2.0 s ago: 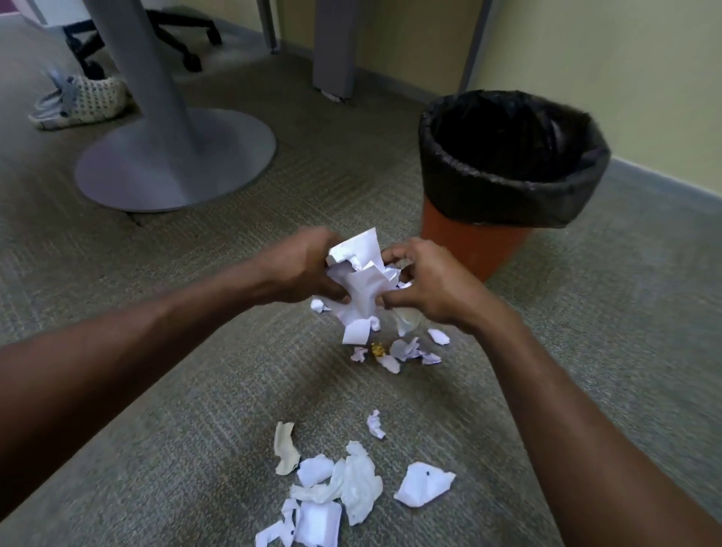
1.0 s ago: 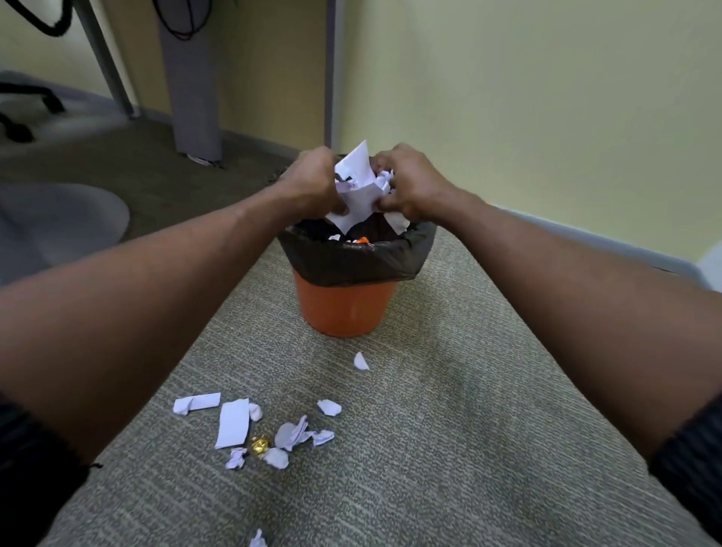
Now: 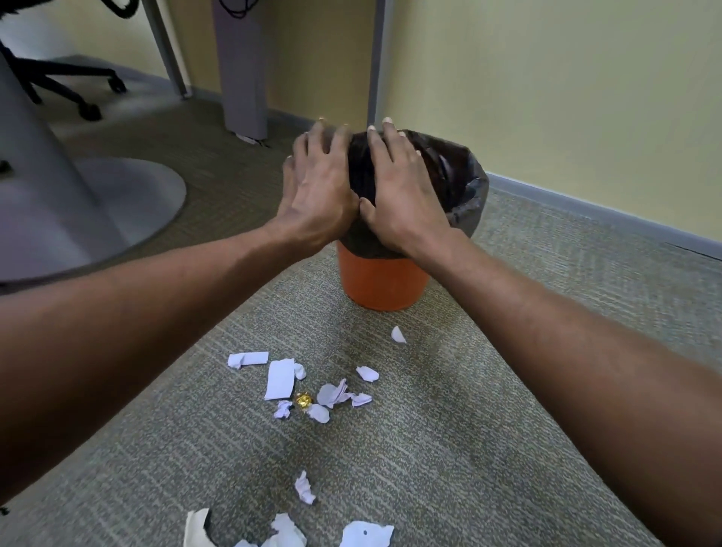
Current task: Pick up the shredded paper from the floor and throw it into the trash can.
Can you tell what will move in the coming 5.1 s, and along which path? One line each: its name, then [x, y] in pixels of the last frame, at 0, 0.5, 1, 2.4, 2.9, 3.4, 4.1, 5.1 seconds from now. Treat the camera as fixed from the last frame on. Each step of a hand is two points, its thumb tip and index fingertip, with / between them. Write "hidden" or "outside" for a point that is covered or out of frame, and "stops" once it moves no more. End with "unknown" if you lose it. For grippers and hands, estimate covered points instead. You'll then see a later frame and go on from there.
small paper scraps with gold wrapper: [310, 389] [310, 389] [310, 389] [300, 413] [301, 416] [300, 419] [315, 311] [403, 189]
left hand: [347, 192]/[338, 126] [267, 285]/[249, 236] [250, 385]/[261, 321] [278, 459]/[302, 393] [283, 451]/[296, 391] [297, 436]/[288, 424] [314, 339]/[308, 321] [404, 202]/[382, 175]
right hand: [361, 202]/[376, 130] [315, 327]/[313, 276] [392, 354]/[396, 315] [296, 498]/[324, 390] [309, 465]/[315, 379] [307, 440]/[306, 408] [318, 332]/[320, 295] [415, 193]/[415, 173]

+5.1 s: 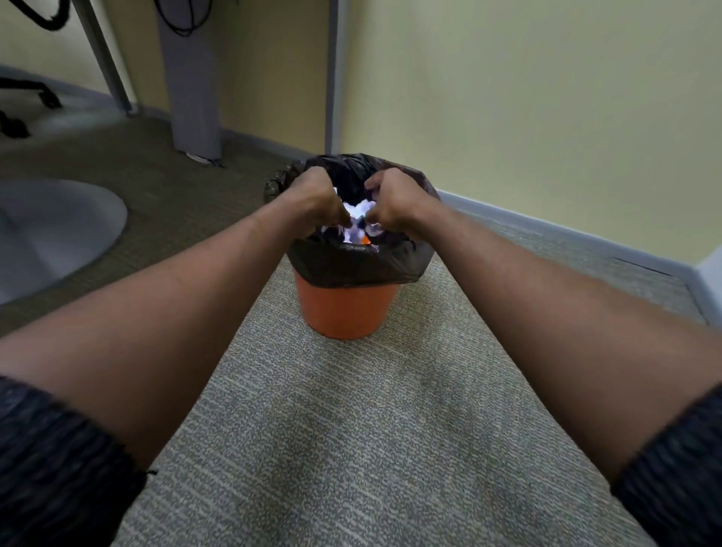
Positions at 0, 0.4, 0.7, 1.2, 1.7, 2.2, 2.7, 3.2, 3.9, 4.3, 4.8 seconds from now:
paper scraps with crumpled tissue: outside outside outside outside outside outside outside outside outside outside [260, 386]
left hand: [359, 231]/[335, 203] [321, 224]/[314, 172] [272, 267]/[262, 194] [181, 503]/[169, 415] outside outside outside outside outside outside [242, 419]/[230, 400]
right hand: [370, 221]/[370, 200] [341, 228]/[352, 173] [295, 267]/[314, 196] [198, 527]/[233, 403] outside/[317, 533] outside outside outside outside outside [243, 435]/[246, 370]

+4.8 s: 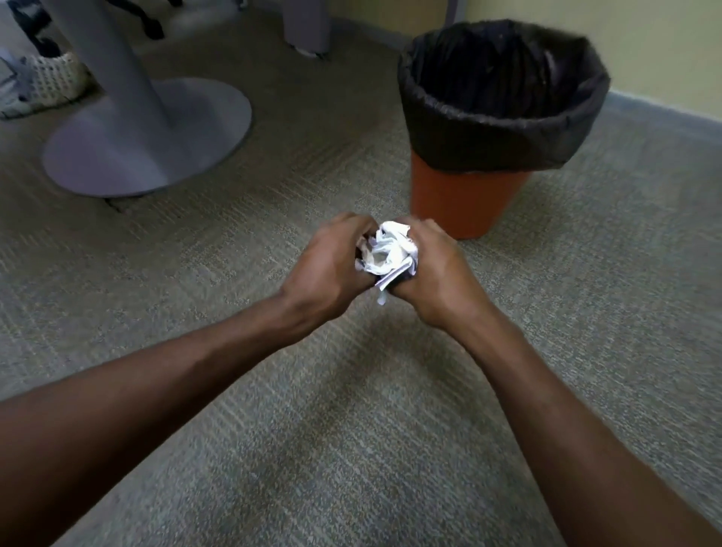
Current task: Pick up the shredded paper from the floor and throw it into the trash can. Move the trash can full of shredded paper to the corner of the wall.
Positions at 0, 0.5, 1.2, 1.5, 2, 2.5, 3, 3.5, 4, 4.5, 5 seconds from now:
paper scraps with crumpled tissue: [388, 255] [513, 29] [524, 69] hidden hidden hidden hidden hidden hidden hidden hidden
orange trash can with black liner: [494, 126] [494, 126] [494, 126] [494, 126] [494, 126] [494, 126] [494, 126] [477, 124] [471, 147] [633, 44] outside
left hand: [384, 269]/[377, 250] [504, 44]/[495, 27] [497, 84]/[493, 61] [480, 76]/[484, 53] [515, 39]/[487, 3] outside outside [425, 37]/[392, 56] [418, 97]/[418, 99] outside outside
right hand: [382, 285]/[385, 233] [493, 57]/[506, 19] [507, 112]/[527, 50] [524, 94]/[549, 50] [552, 57]/[575, 6] outside outside [612, 13]/[626, 34] [612, 78]/[604, 74] outside outside

